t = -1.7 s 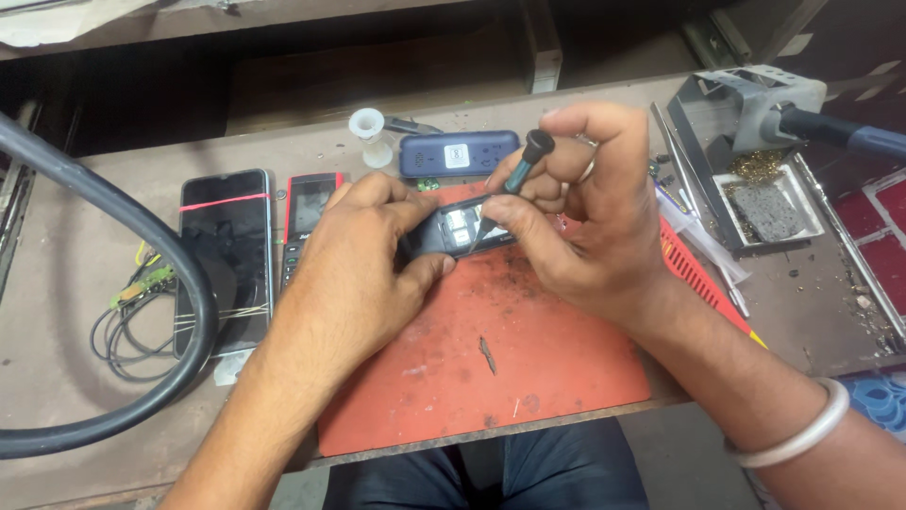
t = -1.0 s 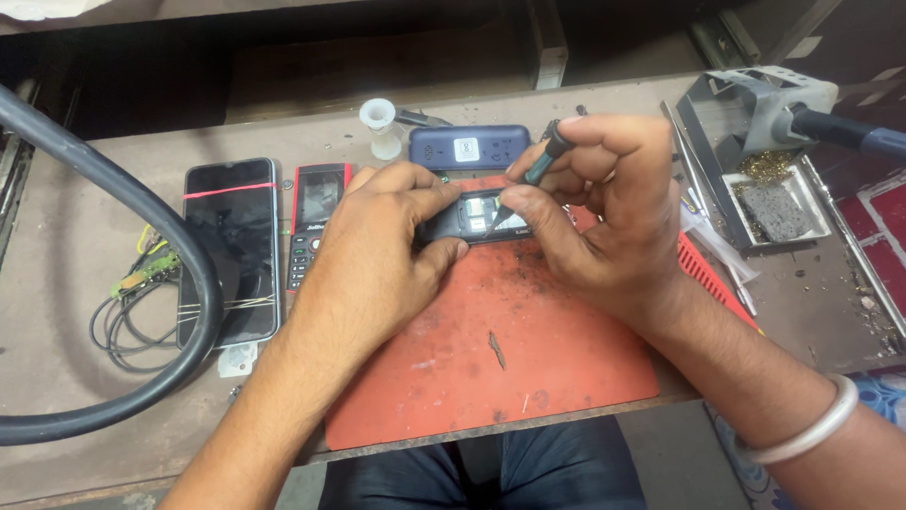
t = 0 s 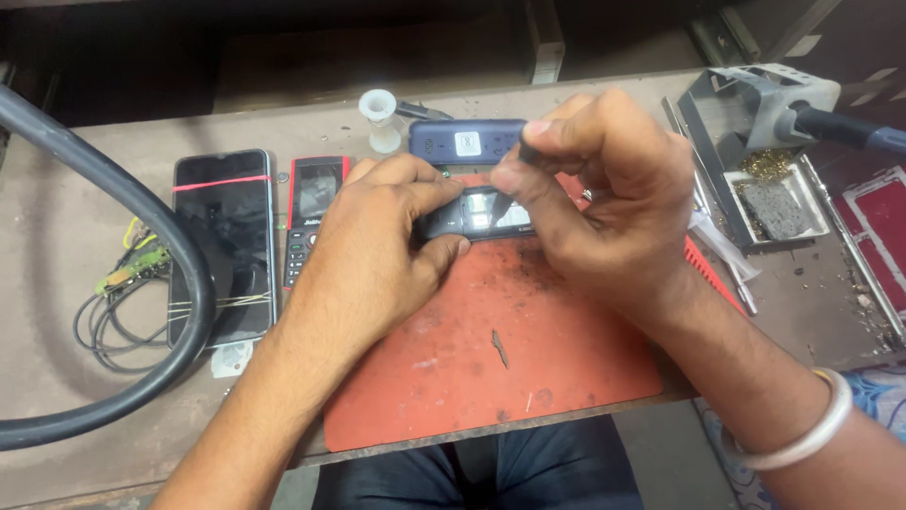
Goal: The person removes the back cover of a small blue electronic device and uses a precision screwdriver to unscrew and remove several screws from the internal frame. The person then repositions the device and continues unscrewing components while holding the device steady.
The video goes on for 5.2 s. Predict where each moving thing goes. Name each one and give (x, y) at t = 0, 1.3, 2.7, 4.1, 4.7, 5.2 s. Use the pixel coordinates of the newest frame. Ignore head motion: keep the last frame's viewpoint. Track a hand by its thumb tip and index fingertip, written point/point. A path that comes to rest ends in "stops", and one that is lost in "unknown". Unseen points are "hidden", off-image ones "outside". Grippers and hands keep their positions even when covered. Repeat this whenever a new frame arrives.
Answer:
black and teal precision screwdriver: (512, 184) (517, 167) (510, 173) (505, 177) (511, 189) (512, 189)
left hand: (459, 247)/(460, 189) (457, 246)/(461, 191) (459, 251)/(460, 197) (496, 219)/(504, 217) (501, 226)/(509, 215) (515, 224)/(487, 217)
right hand: (506, 172)/(543, 151) (497, 183)/(549, 139) (488, 195)/(531, 149) (486, 197)/(526, 164) (505, 170)/(535, 169) (500, 185)/(537, 159)

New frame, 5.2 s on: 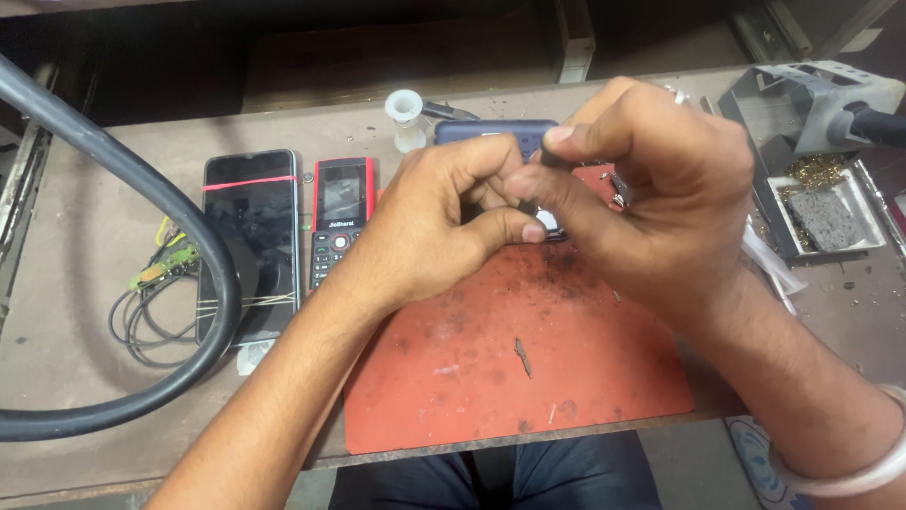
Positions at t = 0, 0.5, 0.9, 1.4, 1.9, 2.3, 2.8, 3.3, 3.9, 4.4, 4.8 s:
left hand: (538, 221)/(510, 213) (530, 219)/(540, 210) (541, 228)/(516, 205) (540, 225)/(522, 205) (477, 237)/(486, 192) (474, 234)/(488, 196) (472, 236)/(490, 193) (471, 236)/(482, 195) stops
right hand: (525, 180)/(566, 153) (565, 169)/(576, 144) (540, 172)/(566, 148) (536, 186)/(571, 146) (533, 182)/(557, 141) (536, 192)/(553, 134) (519, 203)/(550, 119) (526, 185)/(561, 117) (529, 200)/(554, 137) (538, 187)/(575, 113) (551, 185)/(584, 120)

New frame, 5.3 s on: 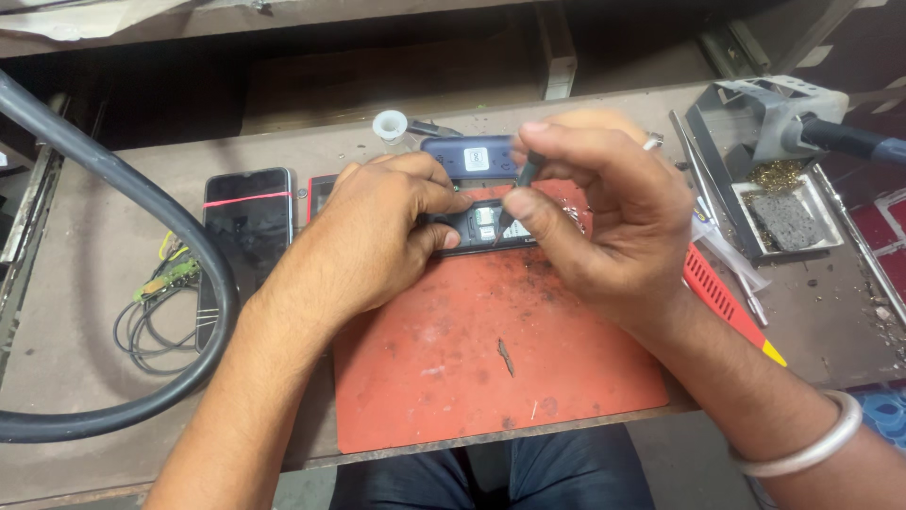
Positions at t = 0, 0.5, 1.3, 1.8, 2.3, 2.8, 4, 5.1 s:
black and teal precision screwdriver: (522, 181) (538, 182) (573, 158) (577, 156) (583, 152) (585, 153) (592, 152) (611, 133)
left hand: (457, 241)/(469, 205) (456, 239)/(482, 210) (488, 260)/(489, 252) (493, 261)/(484, 250) (487, 252)/(485, 242) (489, 262)/(476, 260) (502, 249)/(485, 244) (476, 262)/(474, 206)
right hand: (515, 198)/(534, 137) (530, 184)/(561, 119) (566, 161)/(606, 94) (572, 157)/(610, 92) (577, 149)/(619, 85) (578, 153)/(619, 86) (584, 144)/(626, 84) (618, 124)/(673, 60)

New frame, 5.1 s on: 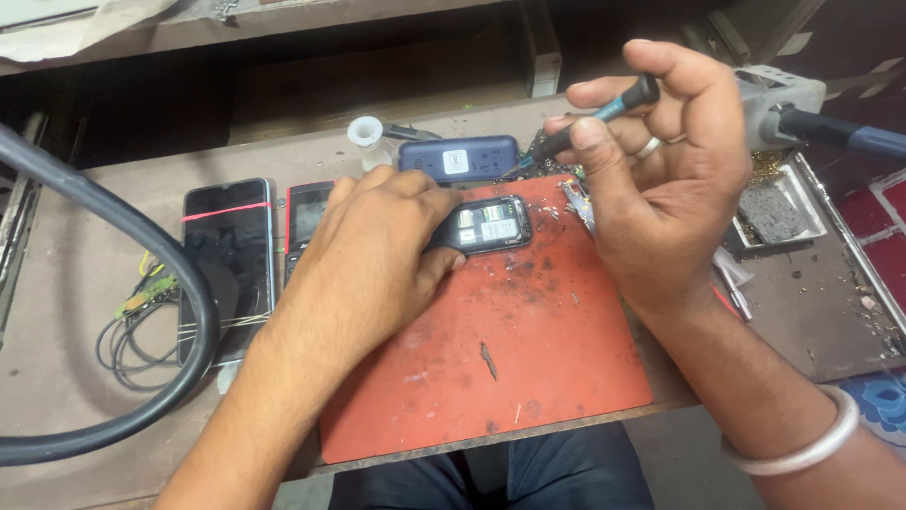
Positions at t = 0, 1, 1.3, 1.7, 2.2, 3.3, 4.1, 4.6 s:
black and teal precision screwdriver: (583, 127) (607, 125) (628, 118) (633, 114) (609, 121) (494, 188) (479, 193) (480, 190)
small dark phone body with open back: (466, 228) (468, 227) (467, 225) (445, 192) (464, 217) (467, 222) stops
left hand: (456, 262)/(453, 205) (456, 258)/(455, 197) (457, 243)/(463, 205) (469, 212)/(451, 103) (449, 248)/(429, 171) (431, 260)/(433, 211) (429, 265)/(434, 211) (475, 231)/(479, 221)
right hand: (589, 118)/(640, 52) (618, 110)/(675, 57) (637, 100)/(703, 52) (639, 95)/(710, 49) (611, 105)/(674, 50) (483, 198)/(522, 148) (477, 202)/(494, 175) (472, 180)/(498, 163)

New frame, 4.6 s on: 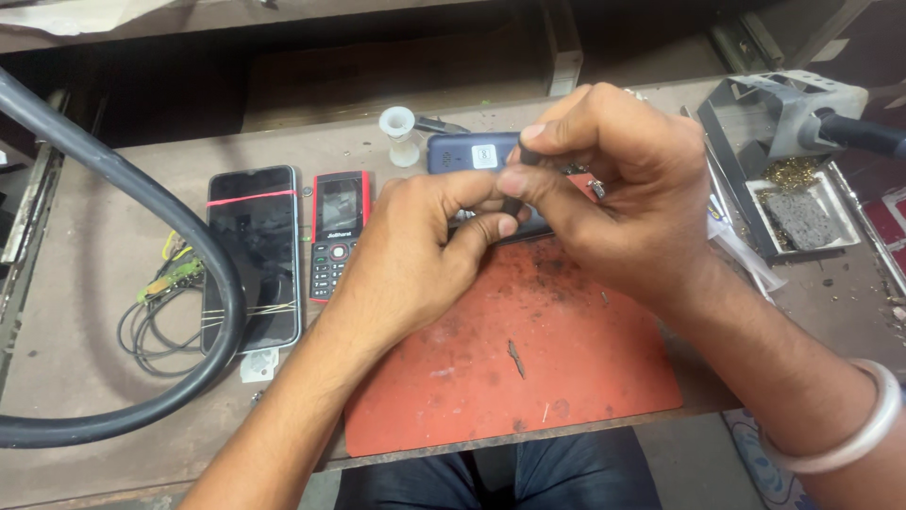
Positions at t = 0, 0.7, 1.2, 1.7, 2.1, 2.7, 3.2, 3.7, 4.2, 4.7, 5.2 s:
black and teal precision screwdriver: (517, 184) (519, 183) (521, 186) (529, 191) (530, 190) (507, 198) (522, 195) (517, 192) (521, 180) (538, 184) (532, 181)
left hand: (504, 227)/(507, 216) (524, 221)/(524, 199) (522, 244)/(511, 208) (483, 235)/(503, 190) (474, 237)/(503, 209) (457, 256)/(496, 231) (454, 260)/(498, 234) (453, 258)/(497, 235) (458, 258)/(500, 234) (467, 257)/(500, 233) (473, 258)/(486, 217)
right hand: (509, 174)/(539, 157) (512, 179)/(536, 164) (515, 192)/(548, 168) (526, 174)/(560, 137) (516, 183)/(556, 157) (502, 197)/(515, 179) (523, 190)/(542, 166) (515, 197)/(532, 156) (527, 202)/(539, 147) (527, 198)/(553, 155) (543, 184)/(560, 133)

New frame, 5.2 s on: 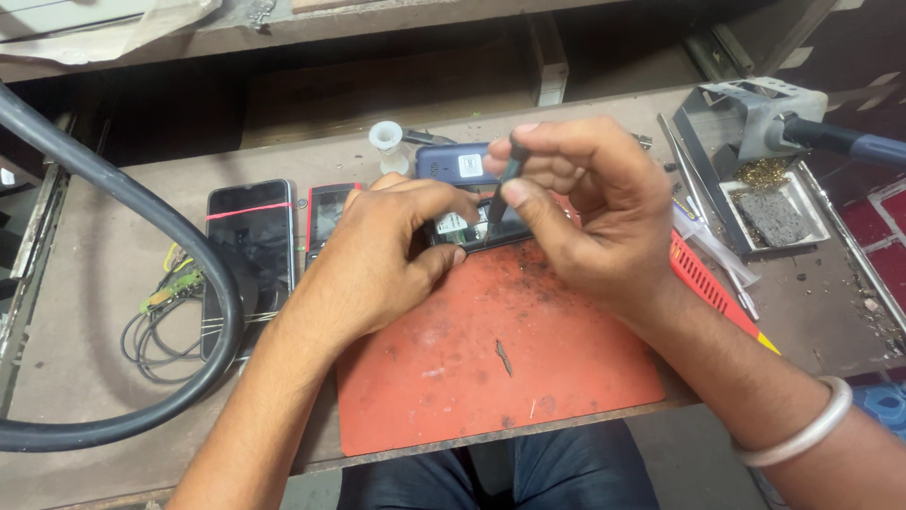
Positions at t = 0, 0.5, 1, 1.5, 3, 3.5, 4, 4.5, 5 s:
black and teal precision screwdriver: (505, 187) (512, 186) (503, 189) (505, 189) (515, 179) (524, 180) (528, 178) (520, 184) (546, 171)
left hand: (457, 262)/(468, 223) (458, 260)/(460, 204) (457, 260)/(461, 206) (462, 259)/(466, 203) (461, 260)/(470, 214) (461, 261)/(470, 215) (458, 262)/(467, 214) (461, 261)/(469, 223) (475, 253)/(479, 230)
right hand: (516, 190)/(528, 142) (506, 189)/(527, 138) (500, 212)/(524, 141) (515, 198)/(523, 151) (508, 192)/(530, 137) (514, 191)/(550, 141) (527, 176)/(557, 129) (527, 200)/(551, 148) (534, 176)/(583, 122)

